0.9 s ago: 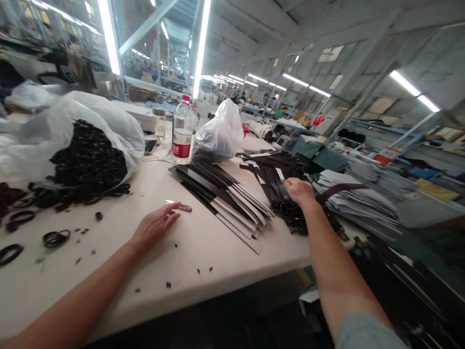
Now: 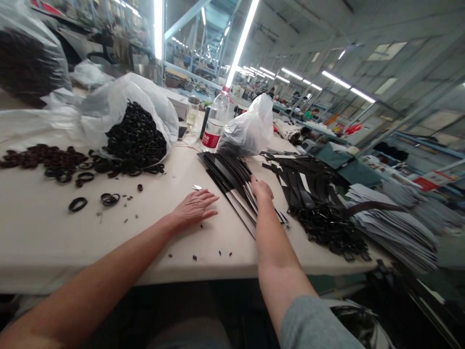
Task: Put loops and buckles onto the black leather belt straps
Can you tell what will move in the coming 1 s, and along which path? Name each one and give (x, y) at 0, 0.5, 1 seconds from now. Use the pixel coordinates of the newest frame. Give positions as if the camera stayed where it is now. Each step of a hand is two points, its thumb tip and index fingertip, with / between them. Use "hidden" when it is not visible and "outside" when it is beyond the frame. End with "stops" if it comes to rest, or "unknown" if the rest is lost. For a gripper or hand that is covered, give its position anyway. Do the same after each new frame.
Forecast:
small red-handled snips: (202, 190) (190, 184) (172, 170)
left hand: (215, 212)/(218, 200) (206, 201)/(205, 191) (193, 187)/(185, 170)

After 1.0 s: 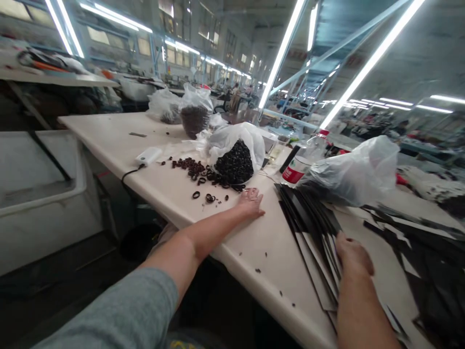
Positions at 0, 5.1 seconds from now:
bunch of loose black loops: (209, 193) (222, 191)
left hand: (267, 214)/(264, 196) (226, 184)/(220, 174)

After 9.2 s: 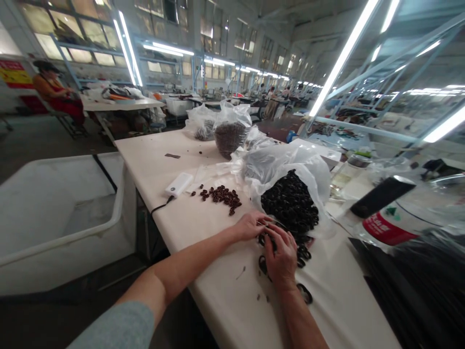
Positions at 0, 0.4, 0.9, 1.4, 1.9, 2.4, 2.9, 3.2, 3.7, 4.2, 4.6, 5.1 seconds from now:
pile of small brown loops: (222, 197) (218, 194) (210, 180) (210, 180) (210, 180) (212, 176) (219, 174) (218, 170) (214, 170) stops
left hand: (260, 222)/(269, 220) (246, 217)/(251, 211) (244, 186)/(243, 187) (244, 200)/(247, 200) (244, 210)/(244, 203) (218, 202)/(212, 183) (224, 182)/(216, 170) (222, 173)/(216, 162) (209, 206)/(203, 185) (192, 225)/(191, 207) (184, 220)/(188, 214) (183, 224)/(188, 223)

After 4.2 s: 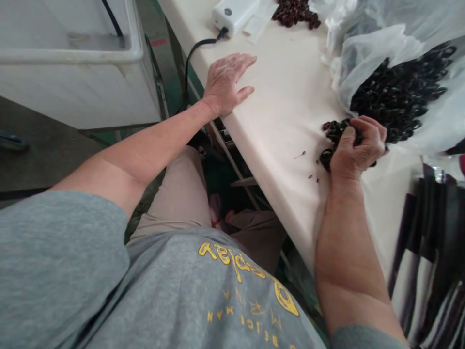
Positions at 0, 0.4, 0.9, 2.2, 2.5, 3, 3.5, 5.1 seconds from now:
pink cushioned stool with brown tape: hidden hidden hidden hidden (444, 208) (444, 208) (444, 208) (193, 274)
left hand: (249, 95)/(254, 63) (246, 77)/(249, 72) (243, 82)/(248, 86) (267, 106)/(280, 103) (263, 108)/(277, 105) (264, 107)/(275, 103) (265, 107)/(280, 106) (219, 155)/(247, 167)

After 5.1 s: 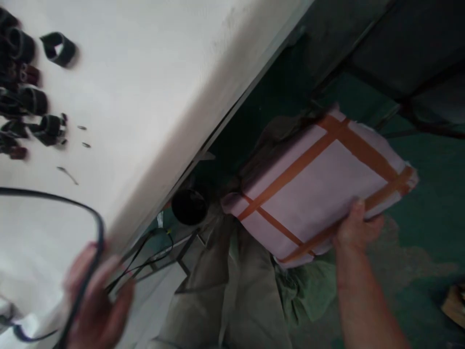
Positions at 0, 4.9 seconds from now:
pink cushioned stool with brown tape: (320, 189) (454, 186)
green woven sack: (309, 289) (281, 326)
left hand: (134, 275)/(118, 253) (390, 220)/(401, 194)
right hand: (355, 201)/(365, 203) outside

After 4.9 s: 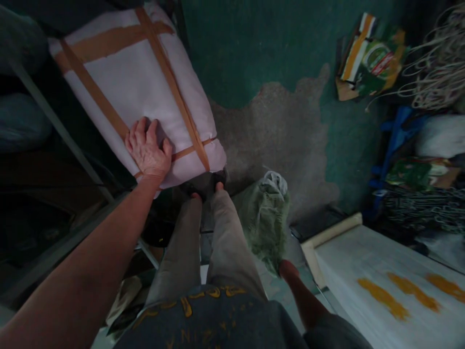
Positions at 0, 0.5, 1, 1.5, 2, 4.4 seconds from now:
pink cushioned stool with brown tape: (138, 97) (150, 115) (145, 121) (133, 110) (133, 114) hidden
green woven sack: (263, 223) (250, 194) stops
left hand: (172, 139)/(157, 118) (162, 137)/(154, 120) (161, 135)/(151, 119) (160, 139)/(152, 122) (160, 143)/(153, 125) unknown
right hand: (281, 246)/(284, 248) (257, 146)/(264, 136) (116, 79)/(92, 51) (119, 103)/(89, 73) (128, 119)/(92, 99) unknown

